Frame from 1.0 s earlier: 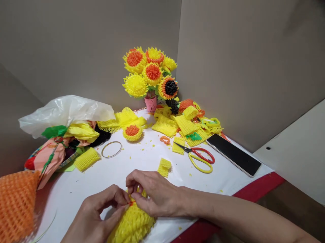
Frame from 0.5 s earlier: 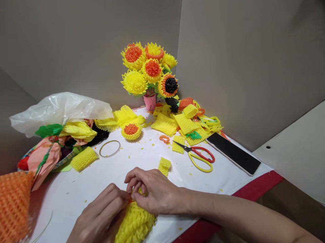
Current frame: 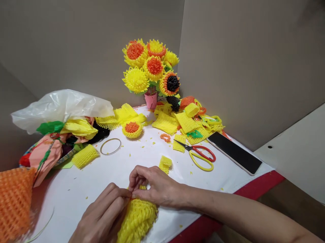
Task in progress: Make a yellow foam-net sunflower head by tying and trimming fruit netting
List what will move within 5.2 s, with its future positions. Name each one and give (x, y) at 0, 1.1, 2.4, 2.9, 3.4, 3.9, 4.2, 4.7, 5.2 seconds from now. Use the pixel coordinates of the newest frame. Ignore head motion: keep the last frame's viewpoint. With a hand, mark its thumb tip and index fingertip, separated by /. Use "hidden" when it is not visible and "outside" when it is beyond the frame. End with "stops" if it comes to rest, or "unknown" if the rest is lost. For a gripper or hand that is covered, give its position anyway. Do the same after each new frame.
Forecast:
yellow foam-net flower head tied with red string: (137, 219) (138, 219) (136, 209) (143, 186) (130, 165) (115, 166) (112, 171) (113, 183) (128, 195)
scissors with red and yellow handles: (197, 154) (197, 154) (197, 154) (197, 154) (197, 154) (189, 150) (192, 153) (195, 152) (176, 169)
left hand: (121, 203)/(133, 206) (122, 204)/(132, 208) (126, 190)/(127, 192) (136, 158)/(131, 156) (124, 156)/(120, 153) (108, 149)/(108, 155) (105, 153)/(104, 160) (110, 161)/(113, 167) (130, 166)/(131, 172)
right hand: (132, 196)/(131, 189) (139, 192)/(139, 188) (138, 184)/(137, 184) (141, 152)/(141, 147) (181, 149)/(178, 149) (192, 154)/(187, 150) (196, 155)/(192, 152) (195, 157)/(191, 152) (179, 181)/(161, 168)

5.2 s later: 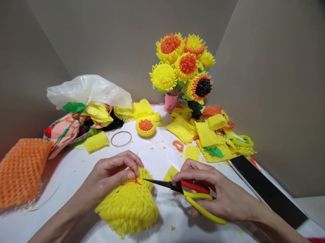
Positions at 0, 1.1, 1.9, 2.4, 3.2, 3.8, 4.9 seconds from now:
yellow foam-net flower head tied with red string: (128, 205) (138, 213) (142, 219) (147, 216) (145, 188) (149, 174) (88, 155)
scissors with red and yellow handles: (189, 191) (194, 203) (195, 206) (194, 204) (196, 179) (197, 155) (164, 217)
left hand: (137, 170)/(137, 177) (144, 176)/(144, 185) (150, 179)/(149, 188) (155, 178)/(153, 188) (148, 160)/(144, 165) (163, 143)/(162, 138) (75, 153)/(78, 142)
right hand: (188, 206)/(170, 183) (189, 228)/(171, 198) (192, 219)/(172, 203) (188, 211)/(175, 200) (186, 178)/(180, 172) (195, 156)/(190, 147) (174, 217)/(166, 212)

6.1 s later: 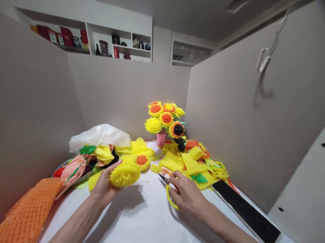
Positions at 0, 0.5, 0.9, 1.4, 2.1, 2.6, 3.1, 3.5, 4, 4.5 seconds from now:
yellow foam-net flower head tied with red string: (125, 173) (134, 190) (124, 191) (132, 197) (137, 204) (137, 201) (149, 204) (151, 204) (154, 210) (157, 198)
scissors with red and yellow handles: (170, 187) (182, 178) (187, 179) (177, 178) (171, 190) (167, 199) (178, 190) stops
left hand: (124, 162)/(127, 158) (135, 175)/(137, 164) (122, 179)/(125, 175) (127, 189)/(132, 178) (136, 189)/(143, 189) (135, 187)/(144, 192) (141, 194)/(152, 202) (153, 209)/(148, 189) (156, 217)/(154, 193) (140, 192)/(142, 184)
right hand: (172, 187)/(168, 187) (183, 180)/(177, 171) (189, 179)/(183, 171) (173, 182)/(168, 172) (166, 201)/(165, 186) (170, 200)/(165, 199) (158, 201)/(156, 203) (155, 213)/(160, 205) (159, 209)/(158, 197) (164, 192)/(165, 200)

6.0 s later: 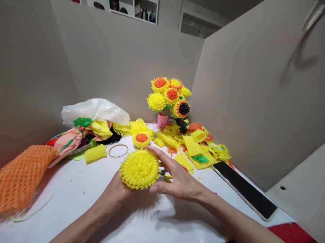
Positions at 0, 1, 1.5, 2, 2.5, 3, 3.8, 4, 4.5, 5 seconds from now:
yellow foam-net flower head tied with red string: (139, 169) (143, 174) (148, 173) (150, 162) (143, 169) (153, 187) (144, 178) (142, 176) (134, 169) (135, 172)
scissors with red and yellow handles: (167, 175) (167, 175) (167, 175) (167, 175) (167, 175) (167, 175) (172, 174) (171, 175) (174, 159) (179, 182)
left hand: (154, 181)/(152, 158) (154, 182)/(153, 160) (156, 186)/(153, 160) (145, 169)/(138, 153) (141, 167)/(146, 157) (159, 179)/(158, 164) (147, 170)/(144, 162) (148, 168)/(143, 161) (140, 170)/(135, 157) (142, 170)/(134, 161)
right hand: (147, 192)/(146, 147) (152, 193)/(145, 154) (149, 188)/(149, 148) (155, 171)/(157, 142) (157, 168)/(143, 168) (148, 184)/(150, 149) (175, 174)/(174, 174) (179, 176)/(176, 178) (173, 166)/(171, 154) (173, 197)/(164, 177)

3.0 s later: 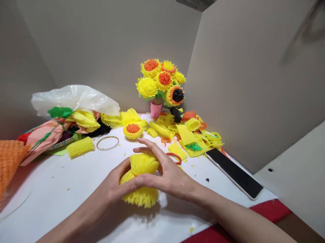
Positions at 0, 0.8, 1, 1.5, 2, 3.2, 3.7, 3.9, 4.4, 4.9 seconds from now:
yellow foam-net flower head tied with red string: (141, 180) (132, 171) (130, 169) (120, 162) (123, 165) (125, 168) stops
scissors with red and yellow handles: (173, 159) (164, 164) (163, 165) (166, 149) (170, 172) (164, 176) stops
left hand: (147, 172)/(148, 155) (133, 163)/(134, 154) (134, 161)/(132, 153) (127, 163)/(123, 149) (130, 162)/(123, 154) (130, 165)/(124, 157) (130, 165)/(123, 158) (131, 164)/(126, 161) (132, 162)/(126, 165) (132, 166)/(127, 164)
right hand: (134, 178)/(138, 140) (167, 164)/(166, 164) (172, 165)/(169, 168) (164, 157)/(162, 144) (163, 188)/(154, 169) (157, 188)/(152, 174) (160, 183)/(151, 173) (158, 180)/(155, 174) (159, 181)/(154, 171) (156, 185)/(153, 171)

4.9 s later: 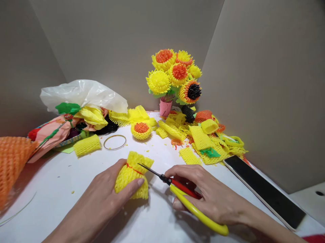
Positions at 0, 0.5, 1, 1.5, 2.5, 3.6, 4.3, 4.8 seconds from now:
left hand: (141, 174)/(134, 168) (135, 167)/(130, 161) (136, 165)/(131, 159) (140, 167)/(137, 166) (140, 171)/(135, 164) (137, 166)/(139, 162) (135, 163)/(142, 161) (142, 166)/(140, 165)
right hand: (169, 203)/(164, 181) (169, 198)/(167, 187) (171, 194)/(167, 188) (172, 204)/(168, 185) (161, 208)/(164, 188) (165, 193)/(166, 185) (170, 205)/(169, 185) (167, 208)/(166, 186)

